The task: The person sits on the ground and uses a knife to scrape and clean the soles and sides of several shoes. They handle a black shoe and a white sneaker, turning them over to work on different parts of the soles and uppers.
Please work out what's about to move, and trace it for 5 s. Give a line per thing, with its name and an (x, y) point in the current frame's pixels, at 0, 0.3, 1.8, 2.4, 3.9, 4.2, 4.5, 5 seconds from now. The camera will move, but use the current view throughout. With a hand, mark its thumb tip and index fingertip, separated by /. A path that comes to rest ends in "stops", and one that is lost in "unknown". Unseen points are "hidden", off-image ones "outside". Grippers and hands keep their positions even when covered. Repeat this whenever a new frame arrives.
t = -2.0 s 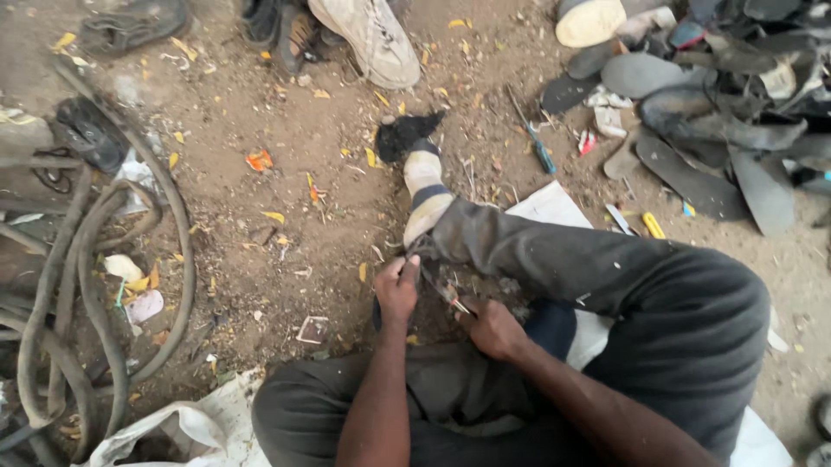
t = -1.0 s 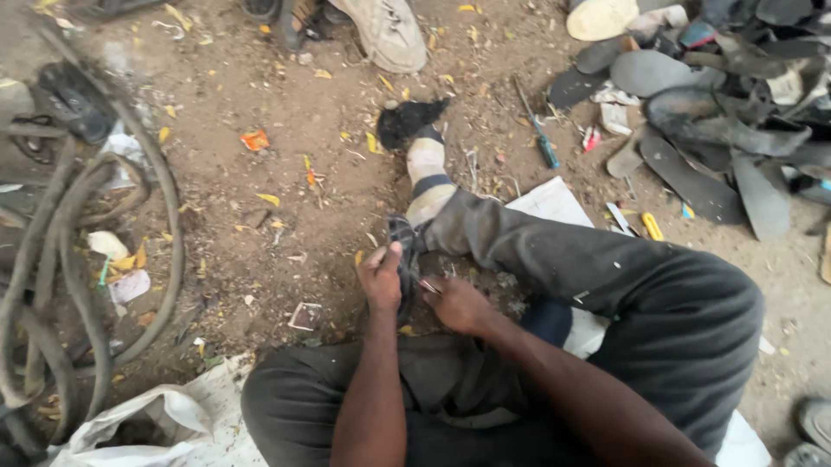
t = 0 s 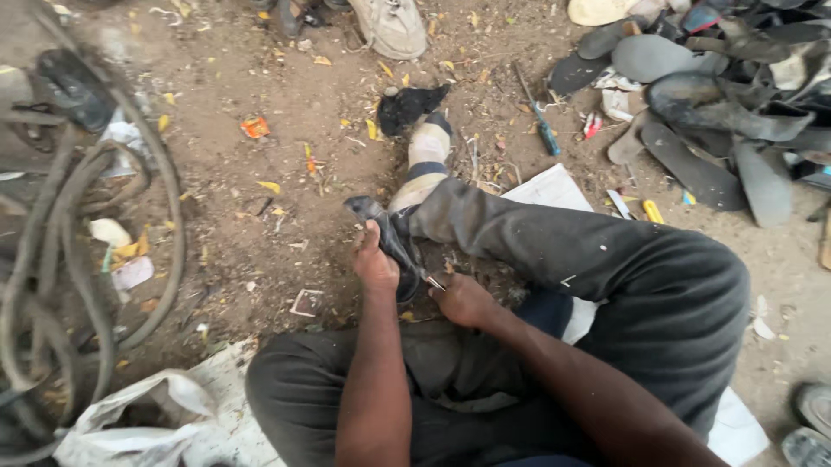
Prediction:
knife with orange handle: (432, 282) (422, 299) (435, 314) (454, 288) hidden (432, 317) (454, 324) (453, 252)
black shoe: (393, 246) (383, 248) (414, 246) (389, 266) (355, 294) (339, 298) (409, 204) hidden
left hand: (365, 215)/(373, 217) (353, 217)/(363, 213) (419, 277)/(417, 266) (391, 237)/(381, 241) (371, 267)/(354, 266) (315, 279)/(314, 285) (424, 234)/(409, 232) (403, 254)/(400, 254)
right hand: (433, 305)/(439, 302) (428, 318)/(428, 316) (434, 328)/(438, 318) (447, 308)/(448, 287) (414, 297)/(418, 295) (452, 341)/(447, 327) (461, 344)/(456, 327) (466, 285)/(467, 257)

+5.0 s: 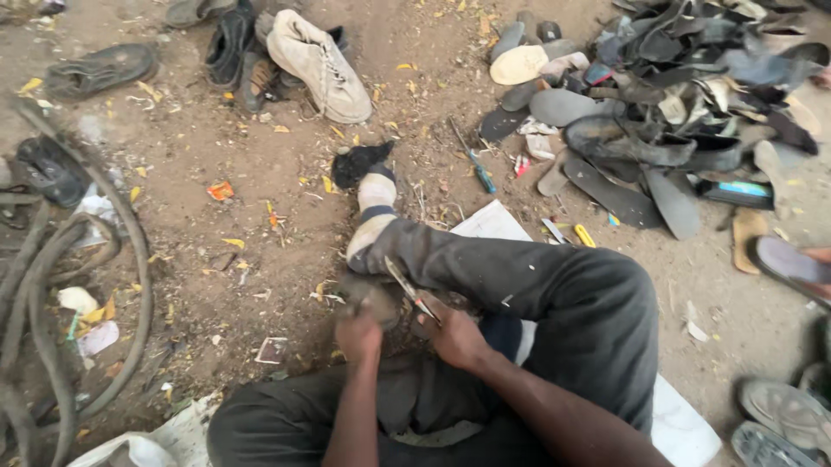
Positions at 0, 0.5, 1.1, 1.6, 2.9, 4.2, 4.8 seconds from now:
knife with orange handle: (409, 288) (396, 321) (327, 290) (267, 263) (374, 309) hidden hidden
white sneaker: (318, 67) (318, 67) (330, 86) (258, 242) (313, 281) (311, 276) (318, 279)
left hand: (367, 296)/(366, 297) (292, 318)/(273, 301) (356, 259)/(345, 246) (276, 295)/(244, 270) (337, 315)/(333, 307) (343, 326)/(335, 321) (331, 329)/(328, 324)
right hand: (423, 318)/(423, 291) (399, 334)/(398, 315) (332, 65)/(338, 41) (311, 259)/(297, 241) (391, 323)/(399, 314) (381, 349)/(386, 330) (364, 348)/(360, 338)

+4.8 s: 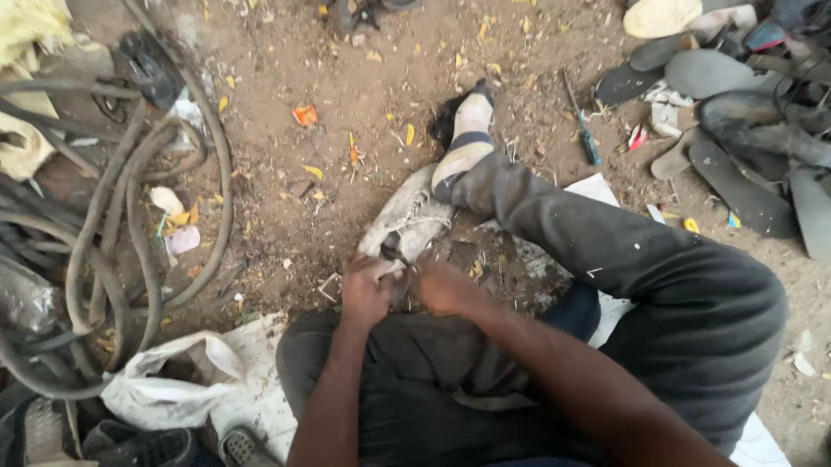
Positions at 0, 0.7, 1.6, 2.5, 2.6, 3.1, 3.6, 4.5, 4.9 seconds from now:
knife with orange handle: hidden hidden (462, 341) (470, 268) (472, 257) (461, 286) (449, 318) (441, 282) (435, 295)
white sneaker: (405, 227) (422, 236) (458, 247) (396, 261) (394, 258) (388, 260) (388, 260) (402, 247) (403, 248)
left hand: (395, 276)/(394, 271) (430, 282)/(426, 276) (470, 262)/(472, 264) (463, 259)/(453, 251) (460, 246)/(449, 239) (436, 236)/(430, 241) (415, 230)/(405, 241) (424, 249)/(420, 244) (416, 251)/(415, 241)
right hand: (423, 301)/(419, 289) (447, 325)/(447, 315) (457, 336)/(448, 346) (473, 273)/(482, 284) (466, 252)/(474, 262) (447, 275)/(452, 274) (437, 320)/(440, 299) (443, 312)/(442, 300) (427, 313)/(425, 294)

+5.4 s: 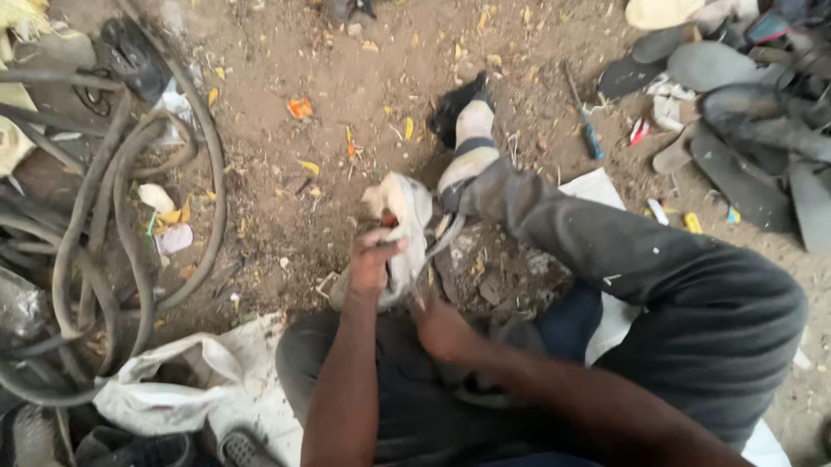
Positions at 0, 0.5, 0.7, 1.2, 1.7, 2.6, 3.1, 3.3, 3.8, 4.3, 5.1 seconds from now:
knife with orange handle: (419, 298) (431, 306) (427, 303) (463, 258) (458, 262) (469, 322) (470, 321) (471, 331) (479, 346) (467, 336) (514, 282)
white sneaker: (392, 240) (390, 233) (401, 229) (417, 220) (414, 221) (410, 238) (416, 244) (420, 248) (432, 246) (421, 248) (397, 227)
left hand: (402, 240)/(410, 234) (415, 236)/(393, 219) (413, 274)/(380, 261) (451, 238)/(431, 258) (439, 248)/(438, 254) (420, 252)/(420, 252) (424, 253)/(427, 266) (425, 256)/(430, 258) (422, 252)/(436, 243) (418, 261)/(403, 251) (482, 252)/(485, 239)
right hand: (428, 320)/(425, 310) (429, 319)/(434, 317) (429, 314)/(435, 307) (452, 274)/(456, 275) (465, 281)/(470, 280) (469, 338)/(467, 326) (468, 341)/(470, 335) (474, 354)/(473, 349) (483, 378)/(484, 377) (472, 366)/(478, 376) (516, 313)/(511, 316)

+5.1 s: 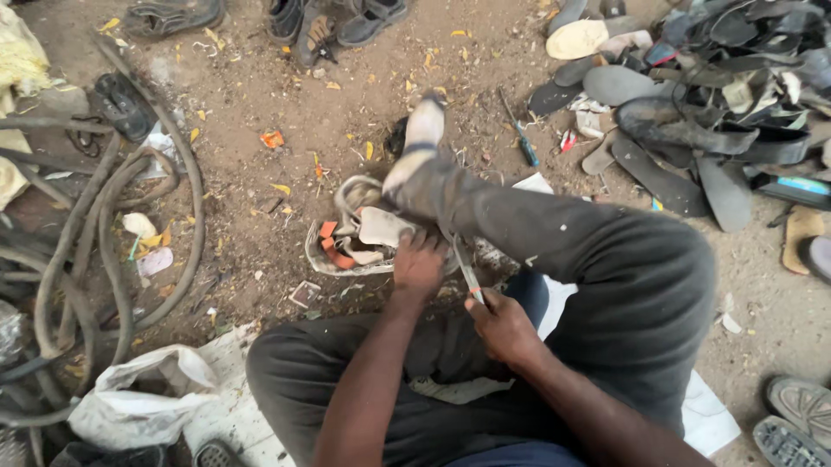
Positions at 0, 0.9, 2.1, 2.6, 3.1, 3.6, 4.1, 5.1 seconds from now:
knife with orange handle: (469, 275) (443, 285) (430, 302) (433, 295) (421, 287) hidden hidden hidden
white sneaker: (364, 237) (357, 270) (345, 265) (360, 266) (358, 261) (360, 273) (362, 276) (350, 319)
white-rimmed sneaker sole: hidden (384, 221) (384, 221) (384, 221) (384, 221) (395, 226) (392, 223) (406, 230)
left hand: (442, 255)/(445, 244) (425, 267)/(417, 267) (395, 291)/(396, 284) (385, 226)/(360, 227) (389, 230)/(370, 225) (369, 235)/(365, 236) (371, 243)/(361, 246) (420, 334)/(420, 317)
right hand: (472, 303)/(470, 308) (446, 313)/(450, 301) (421, 310)/(424, 300) (437, 324)/(446, 320) (420, 302)/(424, 277) (392, 241)/(385, 226) (422, 270)/(416, 262) (465, 297)/(466, 293)

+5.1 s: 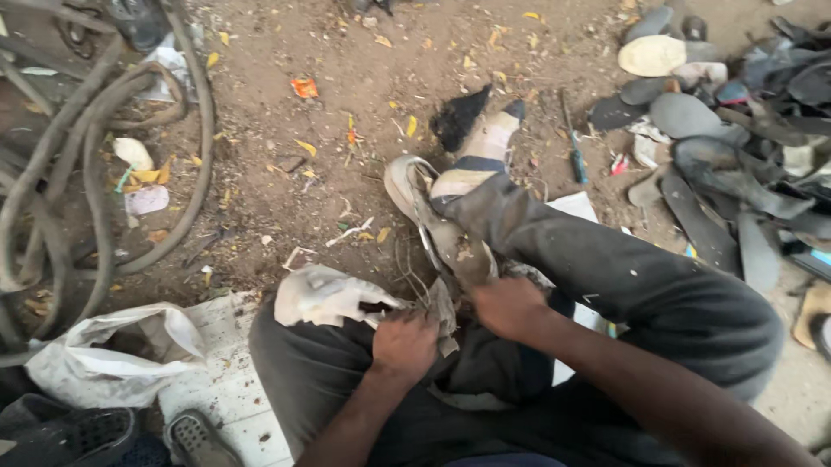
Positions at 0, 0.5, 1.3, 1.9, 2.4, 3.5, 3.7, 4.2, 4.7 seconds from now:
knife with orange handle: hidden (479, 308) (477, 274) (472, 272) (474, 293) (459, 261) (460, 274) (463, 293) (460, 289)
white sneaker: (357, 305) (367, 332) (651, 43) hidden hidden hidden hidden hidden hidden
grey-brown insole: (457, 246) (455, 245) (439, 226) (426, 212) (434, 212) (433, 204) (427, 204) (325, 120) (626, 157)
orange-brown padding piece: hidden hidden hidden hidden hidden hidden hidden (324, 151) (777, 156)
left hand: (429, 335)/(432, 316) (430, 372)/(434, 348) (536, 202)/(534, 144) (408, 216)/(409, 205) (422, 215)/(408, 200) (445, 268)/(425, 220) (426, 241)/(415, 233) (331, 154)/(340, 152) (467, 236)/(437, 168)
right hand: (482, 306)/(482, 300) (514, 335)/(503, 313) (498, 300)/(493, 287) (473, 288)/(478, 292) (483, 311)/(489, 310) (475, 282)/(476, 282) (480, 290)/(485, 293) (476, 310)/(482, 315) (472, 307)/(478, 310)

